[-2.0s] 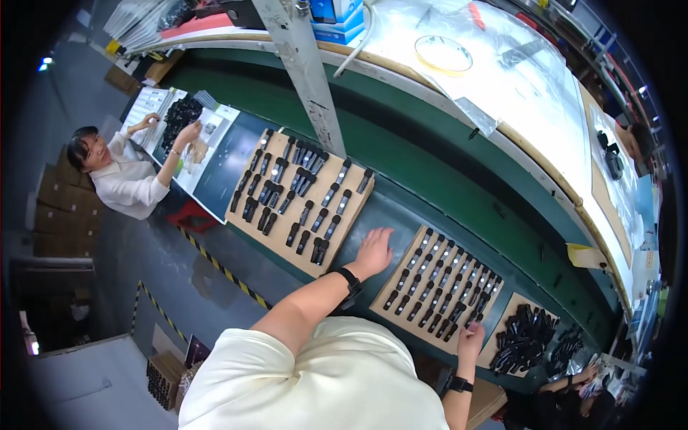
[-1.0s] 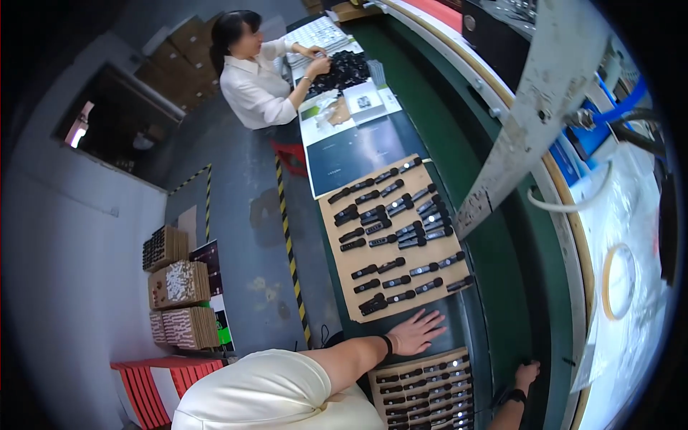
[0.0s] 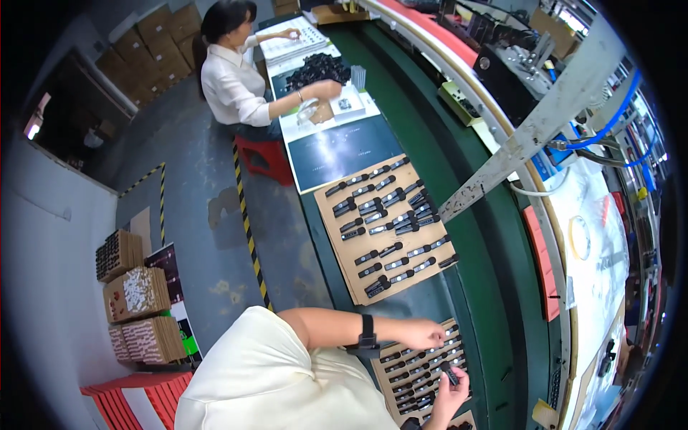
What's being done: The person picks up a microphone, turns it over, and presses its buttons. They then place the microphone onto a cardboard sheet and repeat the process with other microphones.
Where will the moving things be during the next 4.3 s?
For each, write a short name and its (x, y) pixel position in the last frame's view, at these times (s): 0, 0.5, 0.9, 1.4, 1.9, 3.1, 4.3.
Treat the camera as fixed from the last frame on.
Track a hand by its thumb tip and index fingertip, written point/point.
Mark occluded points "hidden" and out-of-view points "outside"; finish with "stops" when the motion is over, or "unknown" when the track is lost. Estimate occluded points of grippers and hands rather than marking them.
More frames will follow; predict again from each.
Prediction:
small black microphone: (449, 374) (441, 396) (444, 382) (441, 393) (404, 415) (411, 415) (411, 415)
left hand: (439, 347)/(439, 340) (433, 391)/(440, 383) (432, 373)/(440, 366) (433, 385)/(442, 378) (417, 357)/(422, 353) (488, 316)/(492, 311) (494, 332)/(498, 327)
right hand: (444, 375)/(453, 371) (431, 392)/(443, 388) (435, 383)/(449, 378) (434, 396)/(449, 393) (396, 415)/(400, 417) (464, 409)/(474, 406) (458, 409)/(465, 404)

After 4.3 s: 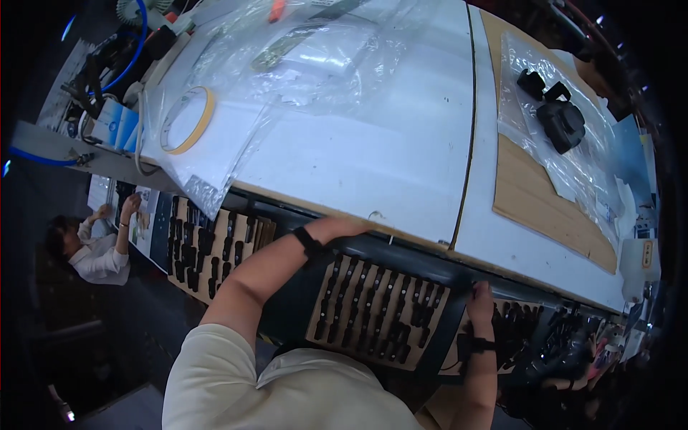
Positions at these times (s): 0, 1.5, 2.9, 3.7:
small black microphone: hidden (312, 387) (418, 354) (418, 354)
left hand: (371, 226)/(374, 214) (314, 374)/(323, 365) (328, 324)/(331, 317) (379, 388)/(380, 381)
right hand: (469, 294)/(473, 283) (327, 378)/(334, 373) (431, 375)/(439, 374) (454, 408)/(460, 409)

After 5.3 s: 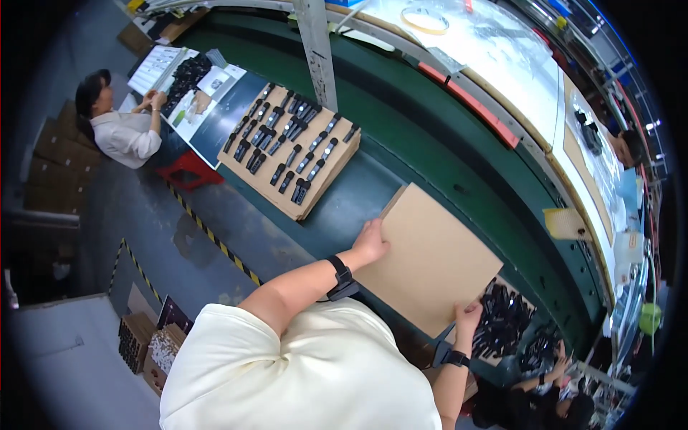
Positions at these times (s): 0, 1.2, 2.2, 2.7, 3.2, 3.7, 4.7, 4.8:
small black microphone: (460, 189) (460, 189) (460, 189) (423, 157) (415, 216) (412, 239) (440, 269) (440, 270)
left hand: (388, 244)/(383, 226) (382, 234)/(379, 213) (412, 166)/(412, 154) (422, 167)/(422, 162) (414, 220)/(414, 213) (401, 252)/(410, 230) (423, 279)/(438, 261) (424, 278)/(438, 260)
right hand: (462, 303)/(472, 301) (442, 295)/(464, 287) (400, 279)/(422, 245) (403, 285)/(424, 250) (421, 264)/(443, 235) (418, 258)/(426, 239) (435, 285)/(447, 265) (436, 286)/(449, 265)

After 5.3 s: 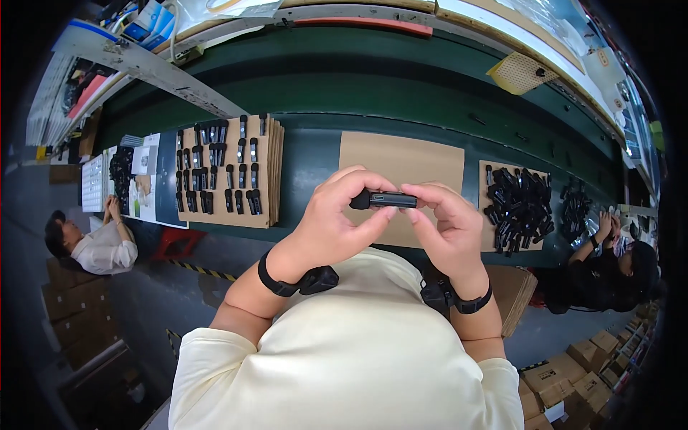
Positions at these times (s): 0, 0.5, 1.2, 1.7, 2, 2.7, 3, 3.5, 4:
small black microphone: (384, 200) (389, 193) (338, 163) (350, 146) stops
small black microphone: (476, 118) (476, 118) (476, 118) (476, 118) (476, 118) (476, 118) (427, 49) (392, 99) (397, 140)
left hand: (387, 212)/(389, 192) (392, 204)/(394, 187) (339, 165)/(337, 157) (350, 144)/(349, 138) (351, 144)/(349, 138) (327, 150)/(324, 147) (318, 165)/(317, 161) (380, 153)/(381, 129) (384, 183)/(387, 162)
right hand: (410, 214)/(405, 188) (413, 205)/(409, 181) (394, 197)/(390, 175) (401, 202)/(396, 175) (402, 202)/(397, 175) (428, 124)/(433, 114) (430, 123)/(434, 114) (403, 150)/(404, 134) (404, 184)/(408, 164)

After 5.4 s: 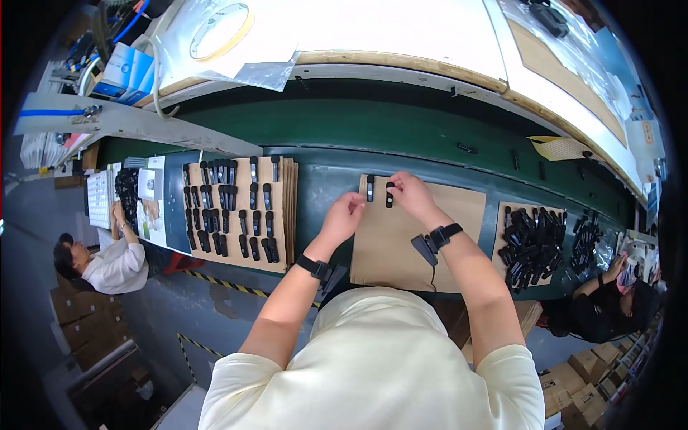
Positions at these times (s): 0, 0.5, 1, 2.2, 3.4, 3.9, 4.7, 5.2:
small black microphone: (466, 148) (466, 148) (466, 148) (416, 220) (416, 264) (407, 238) (402, 191) (402, 190)
small black microphone: (515, 160) (515, 160) (515, 160) (515, 160) (515, 160) (515, 160) (515, 160) (428, 130)
left hand: (363, 206)/(361, 199) (366, 204)/(363, 181) (367, 205)/(367, 176) (398, 228)/(400, 208) (409, 259)/(414, 241) (397, 231)/(412, 224) (355, 208)/(355, 205) (342, 209)/(343, 206)
right hand: (389, 190)/(392, 181) (388, 186)/(391, 179) (428, 167)/(430, 162) (413, 234)/(418, 216) (422, 266)/(428, 255) (416, 213)/(404, 202) (402, 187)/(406, 181) (423, 147)/(432, 142)

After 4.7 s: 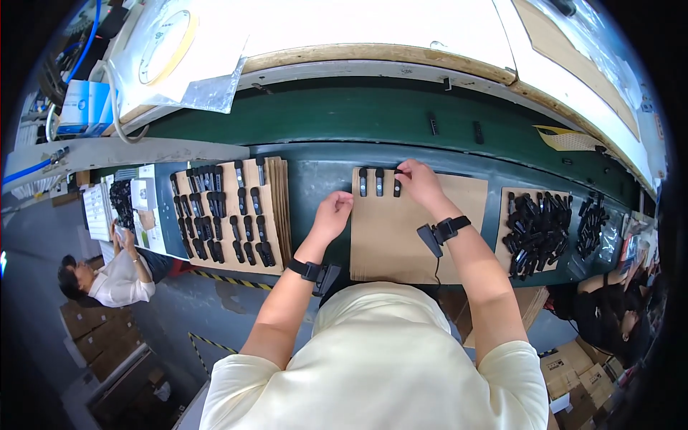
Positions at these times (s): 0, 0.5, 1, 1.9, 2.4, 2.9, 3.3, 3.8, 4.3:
small black microphone: (432, 124) (423, 126) (394, 158) (428, 323) (421, 309) (417, 190) (412, 181) stops
small black microphone: (478, 132) (478, 132) (478, 132) (478, 132) (478, 132) (478, 132) (478, 132) (398, 119) (390, 129)
left hand: (350, 202)/(350, 199) (336, 204)/(337, 202) (363, 193)/(360, 171) (408, 291)/(415, 278) (401, 286)/(405, 266) (346, 213)/(345, 202) (338, 174)/(337, 169) (387, 134)/(387, 127) (377, 141)/(378, 130)
right hand: (399, 177)/(402, 170) (419, 133)/(428, 126) (407, 170)/(407, 156) (428, 296)/(437, 276) (425, 283)/(432, 274) (413, 195)/(421, 193) (409, 188)/(420, 183) (436, 220)/(443, 210) (445, 234)/(449, 221)

